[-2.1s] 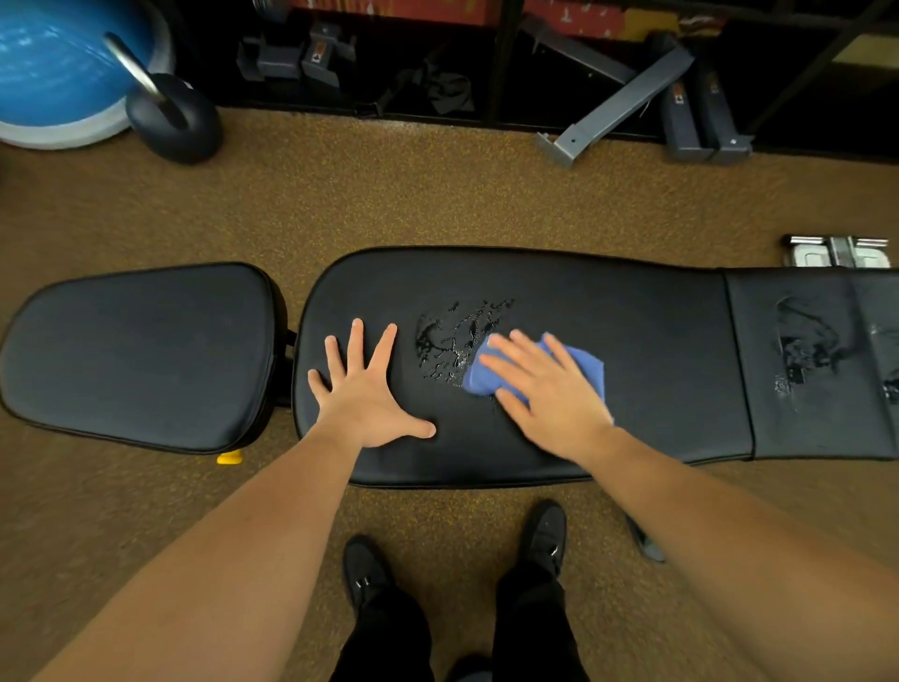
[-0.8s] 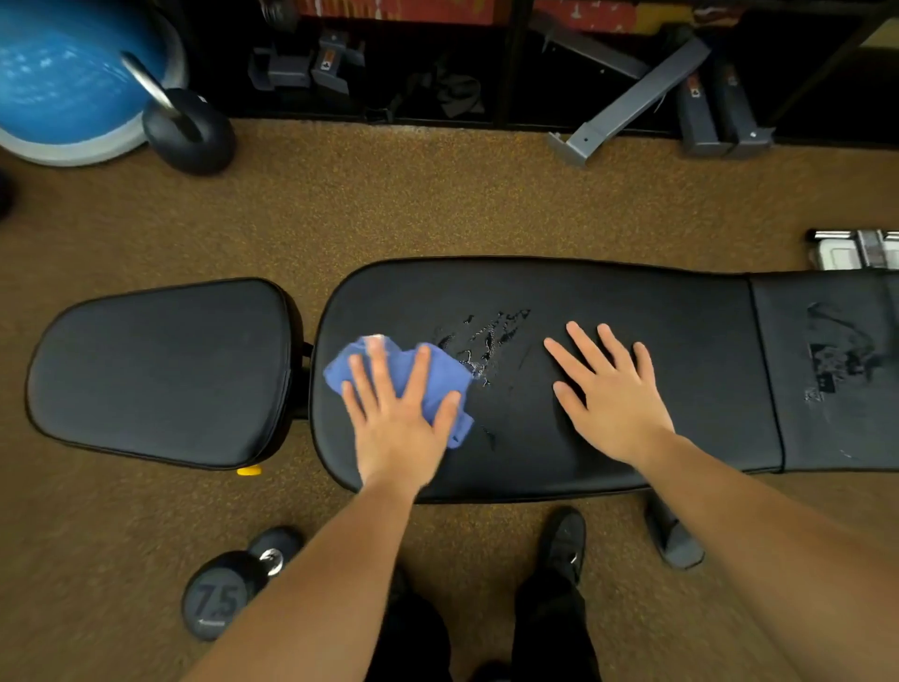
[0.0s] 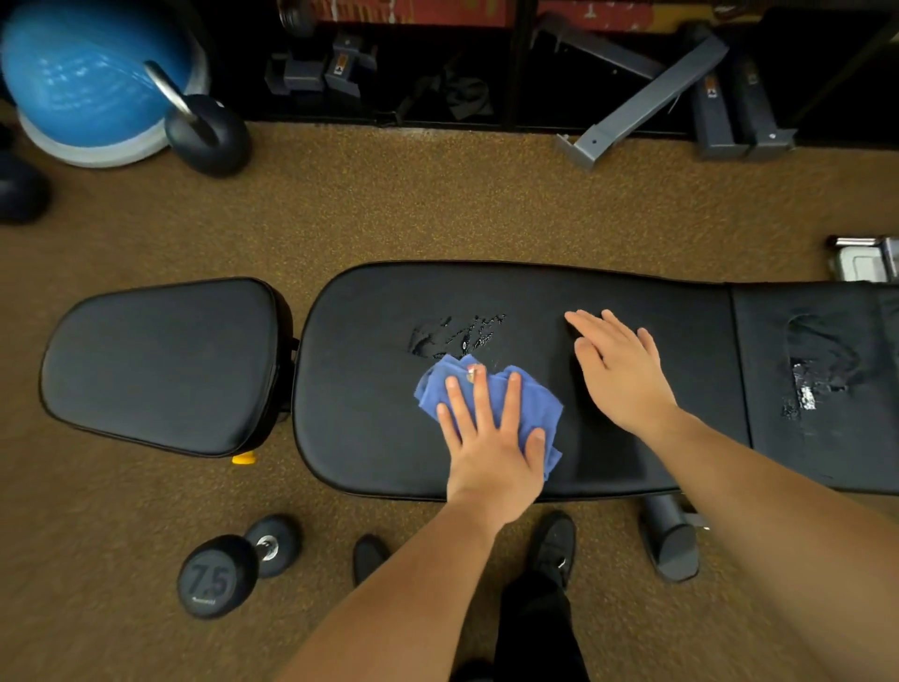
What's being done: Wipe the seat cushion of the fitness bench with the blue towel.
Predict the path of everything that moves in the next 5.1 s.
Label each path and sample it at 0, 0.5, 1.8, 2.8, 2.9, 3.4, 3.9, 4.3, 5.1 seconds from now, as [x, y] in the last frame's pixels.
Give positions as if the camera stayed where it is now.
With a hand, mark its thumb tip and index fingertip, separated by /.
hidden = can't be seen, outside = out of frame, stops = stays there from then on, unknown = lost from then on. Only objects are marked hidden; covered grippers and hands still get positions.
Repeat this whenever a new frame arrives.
blue towel: [492, 408] [529, 400] [517, 413] [631, 359] [561, 393] [555, 301] [441, 328] [444, 430] [383, 382]
left hand: [535, 427]/[508, 373] [417, 376]/[410, 326] [395, 423]/[377, 322] [407, 354]/[399, 303] [403, 353]/[398, 302] [345, 370]/[334, 331] [316, 355]/[327, 328] [317, 358]/[329, 330] [295, 393]/[294, 345]
right hand: [586, 339]/[569, 312] [496, 429]/[495, 376] [495, 441]/[471, 404] [603, 372]/[597, 334] [535, 414]/[522, 374] [524, 289]/[531, 256] [415, 346]/[409, 311] [432, 462]/[402, 435] [352, 412]/[334, 385]

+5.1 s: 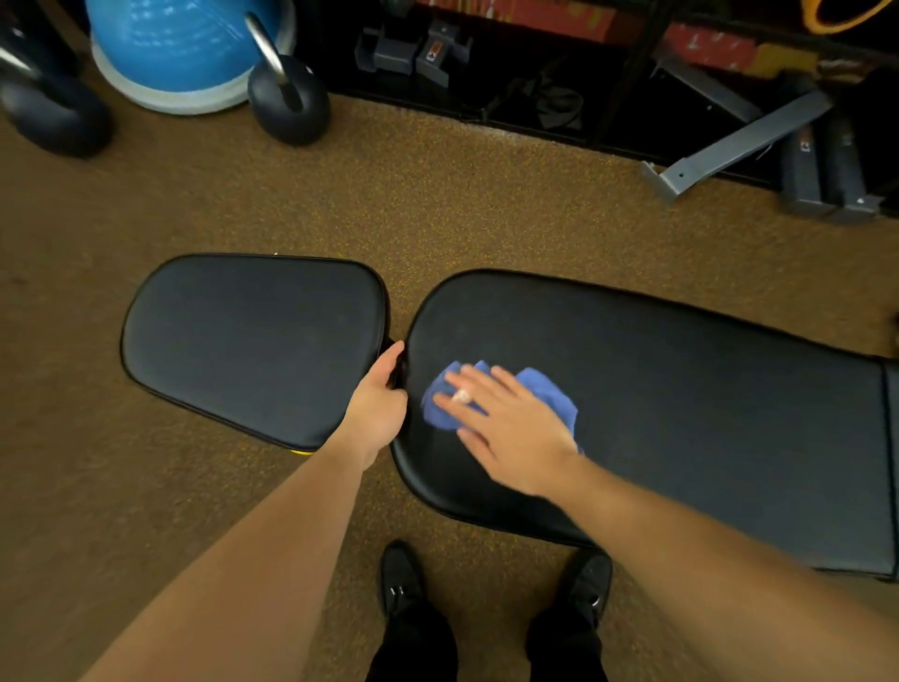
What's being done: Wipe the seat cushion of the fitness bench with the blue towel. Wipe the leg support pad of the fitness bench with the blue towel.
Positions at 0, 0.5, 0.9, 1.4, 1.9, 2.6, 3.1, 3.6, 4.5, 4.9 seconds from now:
blue towel: [500, 402] [586, 361] [536, 306] [457, 457] [575, 502] [487, 446] [594, 304] [669, 408] [862, 394] [793, 415]
left hand: [399, 397]/[401, 344] [360, 353]/[351, 304] [355, 354]/[345, 305] [343, 354]/[346, 306] [402, 369]/[406, 317] [383, 361]/[377, 317] [436, 363]/[436, 317] [484, 352]/[486, 307] [623, 370]/[621, 326] [690, 349]/[686, 307]
right hand: [464, 429]/[443, 395] [555, 368]/[543, 339] [492, 282]/[490, 263] [415, 498]/[403, 496] [547, 548]/[515, 539] [443, 478]/[416, 447] [552, 297]/[550, 271] [620, 407]/[607, 365] [828, 369]/[822, 339] [742, 422]/[726, 379]

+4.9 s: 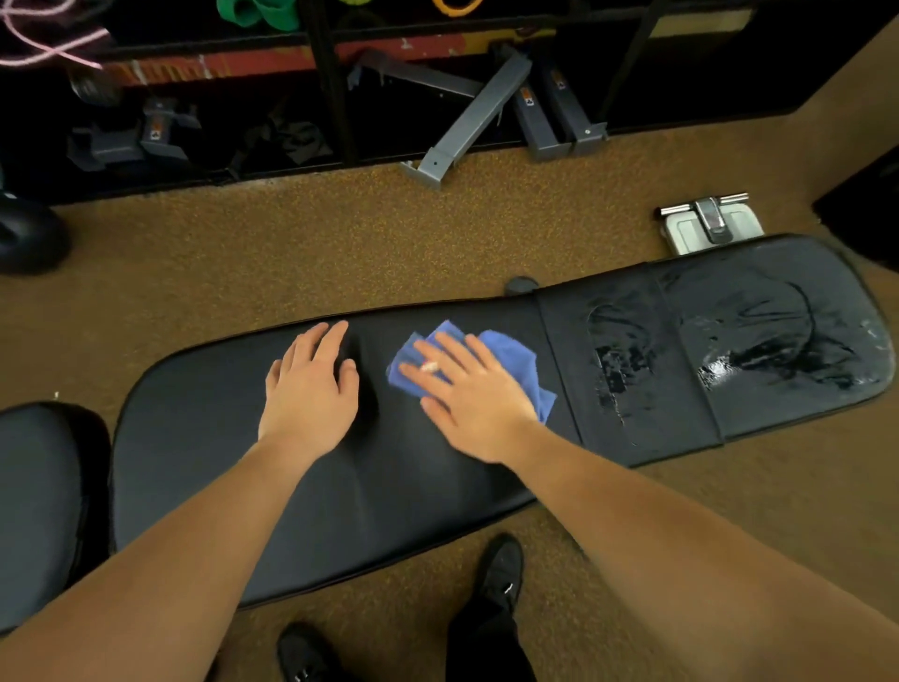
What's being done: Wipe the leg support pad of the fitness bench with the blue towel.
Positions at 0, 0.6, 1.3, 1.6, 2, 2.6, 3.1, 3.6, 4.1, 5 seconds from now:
blue towel: [472, 373] [614, 434] [588, 347] [591, 302] [585, 300] [631, 288] [626, 374] [668, 404] [609, 436] [526, 321]
left hand: [345, 360]/[337, 321] [488, 362]/[483, 315] [501, 341]/[497, 290] [502, 340]/[497, 291] [534, 324]/[513, 274] [559, 335]/[551, 284] [552, 336]/[540, 281] [541, 354]/[532, 298] [494, 384]/[492, 325] [435, 377]/[433, 323]
right hand: [430, 399]/[411, 364] [595, 443]/[578, 411] [551, 339]/[555, 302] [570, 274]/[560, 250] [562, 319]/[546, 289] [607, 294]/[603, 268] [601, 398]/[591, 364] [693, 397]/[689, 369] [586, 444]/[582, 408] [496, 337]/[491, 300]

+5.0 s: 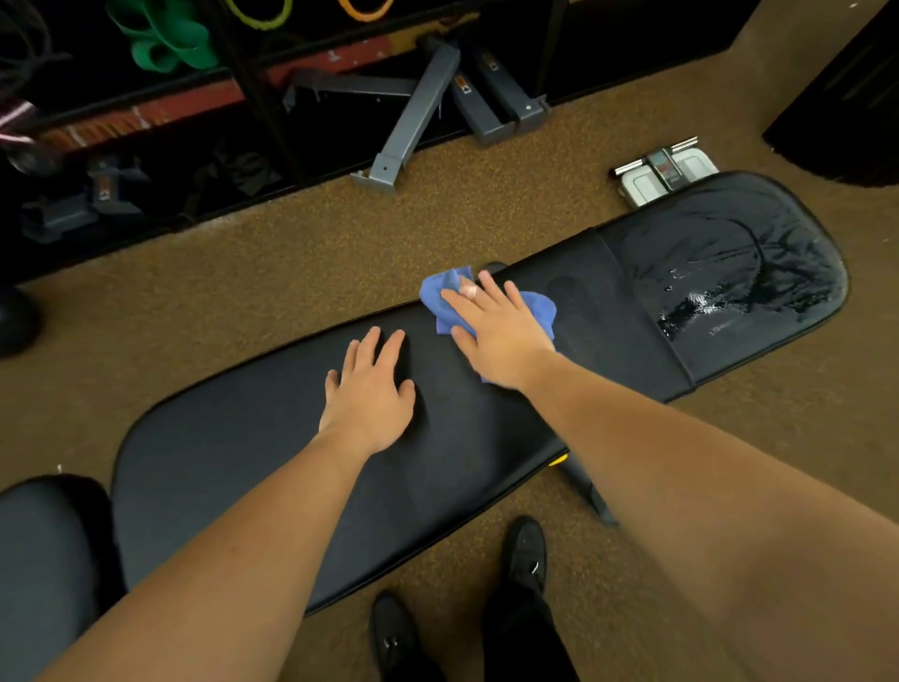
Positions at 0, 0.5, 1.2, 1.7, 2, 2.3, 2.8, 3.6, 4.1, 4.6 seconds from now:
blue towel: [486, 308] [520, 453] [578, 427] [673, 358] [701, 302] [646, 312] [645, 215] [618, 318] [689, 352] [653, 301]
left hand: [407, 379]/[396, 328] [402, 384]/[400, 336] [528, 333]/[518, 285] [608, 335]/[570, 251] [605, 335]/[569, 252] [622, 337]/[603, 264] [636, 211]/[639, 202] [528, 289]/[513, 258] [591, 337]/[574, 246] [590, 337]/[570, 245]
right hand: [460, 329]/[449, 294] [517, 476]/[487, 448] [576, 446]/[550, 411] [672, 387]/[681, 342] [715, 308]/[719, 271] [670, 303]/[677, 264] [661, 226]/[680, 204] [587, 342]/[572, 314] [663, 379]/[659, 336] [614, 300]/[610, 265]

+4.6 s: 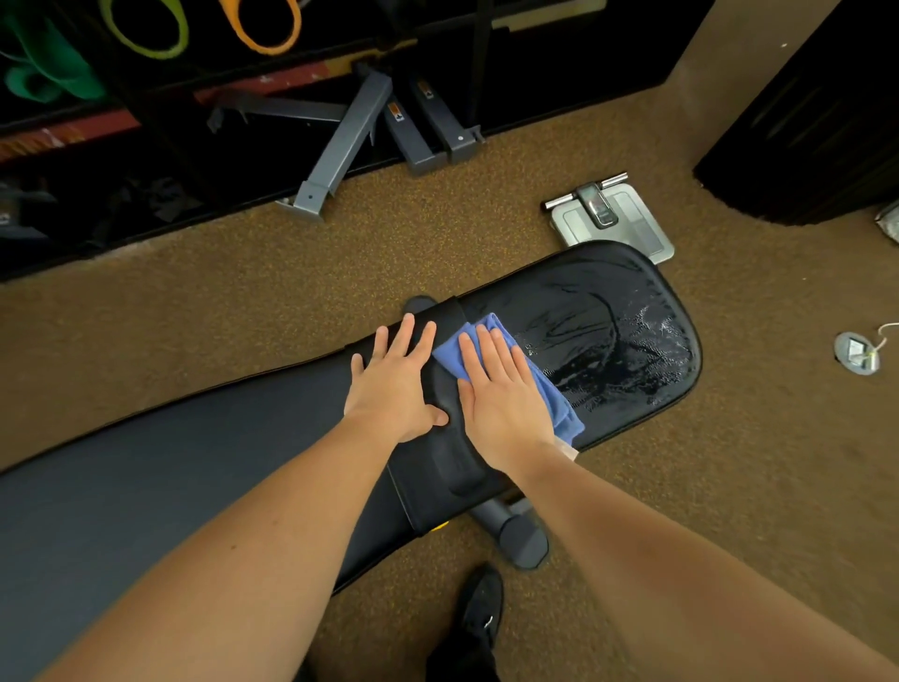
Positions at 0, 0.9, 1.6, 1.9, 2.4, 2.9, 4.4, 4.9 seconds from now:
blue towel: [507, 380] [552, 191] [506, 289] [525, 273] [595, 246] [658, 281] [562, 478] [538, 446]
left hand: [444, 415]/[427, 318] [453, 391]/[422, 308] [464, 372]/[425, 291] [462, 373]/[425, 292] [462, 372]/[425, 291] [460, 371]/[425, 291] [469, 409]/[452, 328] [429, 416]/[407, 332]
right hand: [466, 379]/[470, 339] [570, 155]/[551, 147] [467, 305]/[463, 291] [486, 282]/[490, 283] [559, 237]/[572, 255] [643, 251]/[643, 261] [566, 455]/[603, 456] [518, 480]/[537, 436]

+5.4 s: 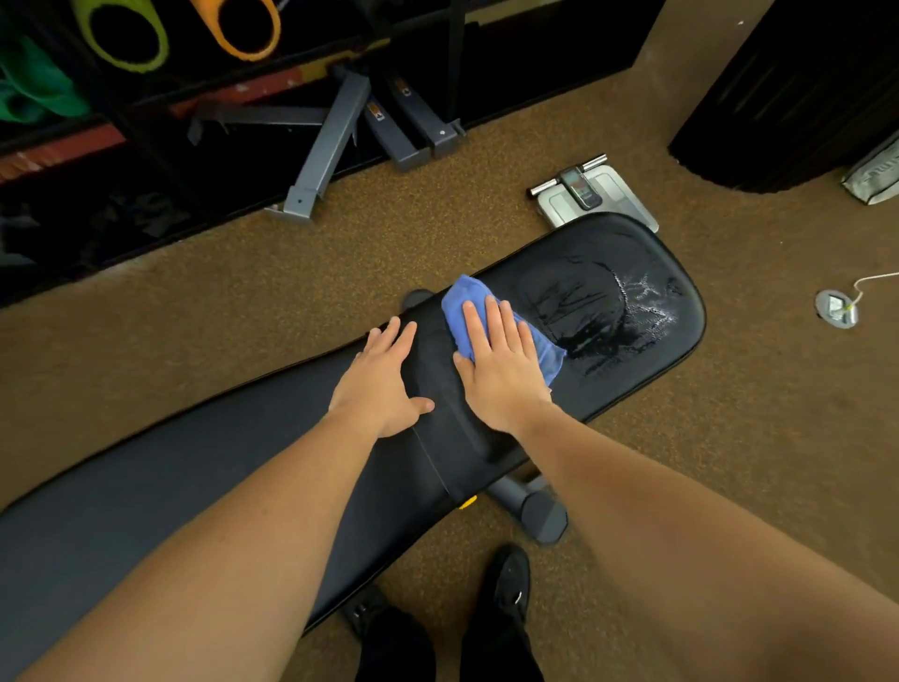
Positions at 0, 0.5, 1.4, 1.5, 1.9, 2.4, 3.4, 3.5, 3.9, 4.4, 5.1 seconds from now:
blue towel: [499, 335] [440, 331] [415, 338] [407, 343] [412, 437] [384, 328] [464, 350] [471, 386] [498, 493] [507, 443] [484, 306]
left hand: [432, 401]/[408, 317] [337, 378]/[327, 339] [325, 410]/[322, 342] [325, 409]/[320, 342] [325, 407]/[318, 341] [245, 387]/[271, 344] [368, 379]/[394, 330] [367, 378]/[390, 325] [383, 372]/[392, 329] [396, 378]/[394, 320] [398, 379]/[393, 320]
right hand: [462, 353]/[474, 305] [410, 366]/[398, 326] [368, 370]/[372, 320] [369, 373]/[361, 323] [394, 481]/[367, 445] [365, 345]/[363, 313] [456, 372]/[444, 345] [450, 427]/[432, 395] [500, 517]/[481, 525] [483, 503]/[462, 462] [456, 306]/[465, 265]

